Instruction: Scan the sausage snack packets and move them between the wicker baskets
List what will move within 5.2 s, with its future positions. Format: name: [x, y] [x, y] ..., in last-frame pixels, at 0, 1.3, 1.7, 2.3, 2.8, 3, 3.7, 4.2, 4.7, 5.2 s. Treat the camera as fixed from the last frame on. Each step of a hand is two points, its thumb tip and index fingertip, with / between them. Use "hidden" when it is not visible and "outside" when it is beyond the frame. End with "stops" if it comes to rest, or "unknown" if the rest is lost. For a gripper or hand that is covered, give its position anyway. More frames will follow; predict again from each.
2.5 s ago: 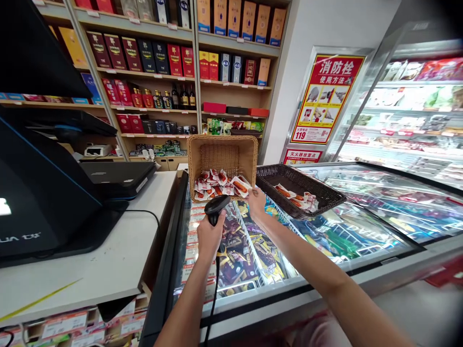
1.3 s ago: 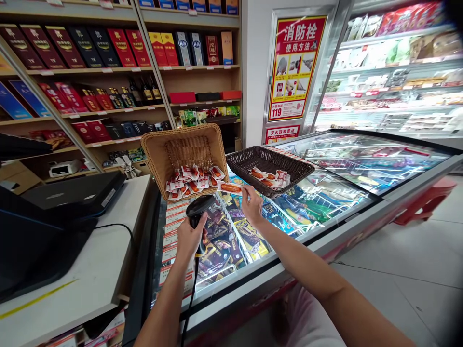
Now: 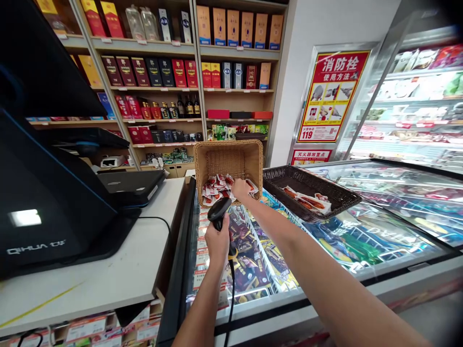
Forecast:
black handheld barcode scanner: [218, 211] [239, 214] [233, 213] [212, 211] [218, 211] [226, 212] [242, 216] [243, 216] [242, 216] [225, 211]
sausage snack packet: hidden [265, 202] [312, 192] hidden hidden hidden hidden hidden hidden hidden
sausage snack packet: hidden hidden hidden hidden [245, 187] [262, 200] [268, 205] [268, 204] [268, 204] [320, 196]
left hand: [227, 213]/[226, 225] [250, 220]/[240, 232] [243, 217]/[235, 228] [222, 212]/[221, 222] [227, 212]/[225, 222] [237, 215]/[232, 225] [250, 223]/[240, 235] [252, 223]/[241, 235] [252, 223]/[242, 234] [235, 214]/[229, 224]
right hand: [234, 184]/[234, 185] [278, 202]/[276, 211] [321, 193]/[320, 191] [224, 186]/[223, 179] [252, 188]/[251, 193] [273, 201]/[277, 211] [278, 205]/[278, 211] [278, 205]/[278, 211] [279, 204]/[279, 210] [320, 194]/[323, 190]

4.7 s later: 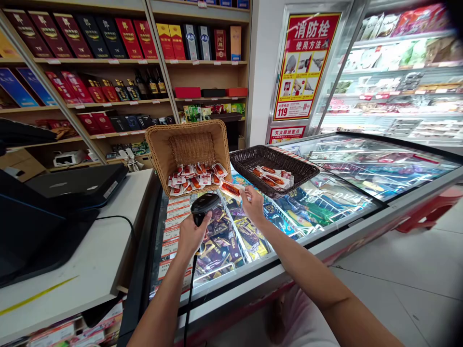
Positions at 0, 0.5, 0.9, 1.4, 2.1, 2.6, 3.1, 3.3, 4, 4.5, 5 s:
black handheld barcode scanner: [203, 206] [185, 203] [170, 205] [174, 204] [191, 203] [199, 205] [200, 204] [201, 205] [165, 205] [171, 205] [171, 205]
sausage snack packet: [231, 190] [279, 176] hidden hidden hidden hidden hidden hidden hidden hidden hidden
sausage snack packet: hidden hidden hidden [203, 176] [236, 189] [236, 188] [236, 188] [240, 186] hidden hidden hidden
left hand: [212, 212]/[205, 224] [195, 205]/[192, 215] [178, 205]/[182, 214] [182, 206]/[185, 215] [202, 206]/[197, 216] [209, 209]/[203, 221] [209, 210]/[203, 223] [209, 210]/[204, 221] [175, 203]/[178, 213] [179, 204]/[184, 214] [180, 205]/[184, 215]
right hand: [241, 189]/[242, 195] [279, 174]/[283, 170] [204, 178]/[207, 173] [210, 175]/[206, 177] [245, 194]/[243, 198] [245, 198]/[240, 200] [245, 198]/[240, 200] [248, 195]/[243, 197] [214, 175]/[214, 175] [215, 177]/[214, 173] [212, 177]/[210, 174]

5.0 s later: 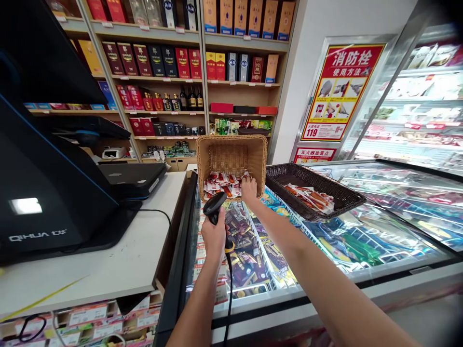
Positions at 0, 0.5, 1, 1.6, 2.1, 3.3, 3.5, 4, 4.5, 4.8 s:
black handheld barcode scanner: [213, 205] [225, 207] [243, 210] [221, 205] [201, 205] [236, 208] [238, 208] [241, 209] [213, 202] [189, 204]
sausage snack packet: hidden [257, 185] [275, 198] [321, 182] hidden hidden hidden hidden hidden hidden
sausage snack packet: hidden hidden hidden hidden hidden [269, 195] [268, 194] [270, 194] [327, 189] hidden
left hand: [223, 207]/[223, 218] [234, 210]/[230, 219] [253, 220]/[243, 229] [232, 207]/[225, 217] [211, 205]/[210, 215] [248, 213]/[239, 222] [250, 213]/[241, 223] [253, 216]/[243, 226] [225, 203]/[218, 212] [201, 202]/[199, 211]
right hand: [246, 186]/[242, 183] [267, 191]/[260, 193] [292, 207]/[283, 211] [330, 190]/[322, 188] [227, 175]/[228, 176] [283, 200]/[281, 207] [283, 201]/[281, 208] [285, 200]/[282, 207] [329, 190]/[324, 193] [263, 184]/[261, 183]

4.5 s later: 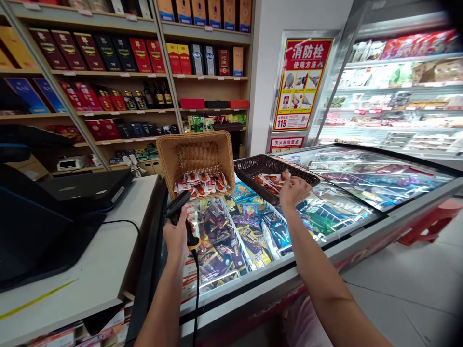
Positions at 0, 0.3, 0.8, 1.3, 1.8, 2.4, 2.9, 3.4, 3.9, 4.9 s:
black handheld barcode scanner: [176, 206] [151, 212] [160, 213] [192, 209] [202, 209] [204, 208] [153, 211] [152, 215] [162, 211] [206, 210]
sausage snack packet: hidden hidden hidden [233, 191] [237, 192] [244, 188] [274, 181] hidden hidden hidden
sausage snack packet: hidden hidden hidden hidden hidden hidden hidden hidden [194, 182] [238, 192]
left hand: [188, 206]/[184, 215] [163, 209]/[164, 217] [170, 210]/[173, 220] [203, 211]/[197, 222] [213, 214]/[206, 223] [215, 215]/[207, 223] [164, 207]/[165, 216] [161, 211]/[168, 219] [173, 208]/[175, 218] [216, 213]/[209, 224]
right hand: [287, 178]/[283, 182] [230, 180]/[228, 180] [194, 182]/[193, 181] [238, 197]/[238, 193] [242, 198]/[241, 194] [247, 194]/[246, 190] [271, 184]/[276, 176] [192, 183]/[195, 183] [205, 183]/[203, 184] [251, 194]/[248, 198]

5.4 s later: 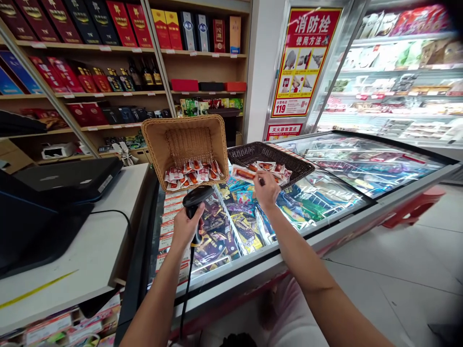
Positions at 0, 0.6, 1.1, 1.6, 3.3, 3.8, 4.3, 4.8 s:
black handheld barcode scanner: [196, 200] [158, 200] [155, 202] [162, 200] [184, 197] [162, 198] [169, 200] [191, 198]
sausage snack packet: [244, 174] [274, 170] hidden hidden hidden hidden hidden hidden
sausage snack packet: hidden hidden hidden [195, 182] [270, 163] [272, 169] stops
sausage snack packet: hidden hidden hidden hidden hidden hidden [194, 170] [227, 182]
left hand: [206, 204]/[200, 213] [170, 197]/[171, 205] [163, 201]/[168, 209] [172, 199]/[174, 209] [194, 199]/[190, 209] [172, 199]/[175, 207] [178, 200]/[179, 210] [200, 203]/[195, 214]
right hand: [259, 175]/[255, 178] [249, 174]/[247, 170] [191, 169]/[193, 170] [204, 182]/[202, 183] [280, 165]/[276, 168] [214, 172]/[213, 171] [205, 170]/[201, 169] [242, 185]/[240, 186]

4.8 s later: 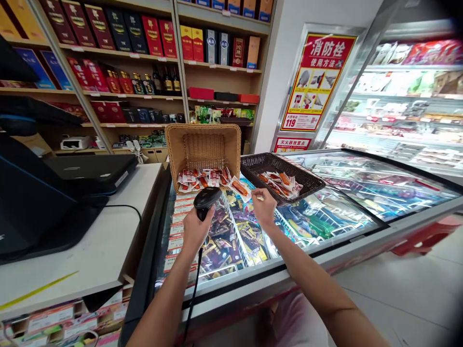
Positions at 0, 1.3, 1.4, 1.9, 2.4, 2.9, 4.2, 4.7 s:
black handheld barcode scanner: [205, 200] [200, 200] [187, 197] [167, 201] [187, 198] [206, 201] [196, 198] [174, 200]
sausage snack packet: [240, 189] [267, 172] [268, 175] hidden hidden hidden hidden hidden
sausage snack packet: hidden hidden hidden hidden [223, 181] [236, 187] [269, 176] hidden
left hand: [214, 207]/[208, 217] [209, 203]/[204, 214] [197, 199]/[193, 209] [177, 200]/[178, 210] [196, 200]/[195, 210] [214, 206]/[209, 215] [205, 202]/[200, 213] [183, 199]/[184, 209]
right hand: [255, 193]/[253, 194] [279, 177]/[278, 177] [278, 175]/[275, 172] [188, 184]/[187, 180] [234, 181]/[231, 183] [248, 189]/[244, 189] [272, 183]/[273, 176] [195, 176]/[201, 174]

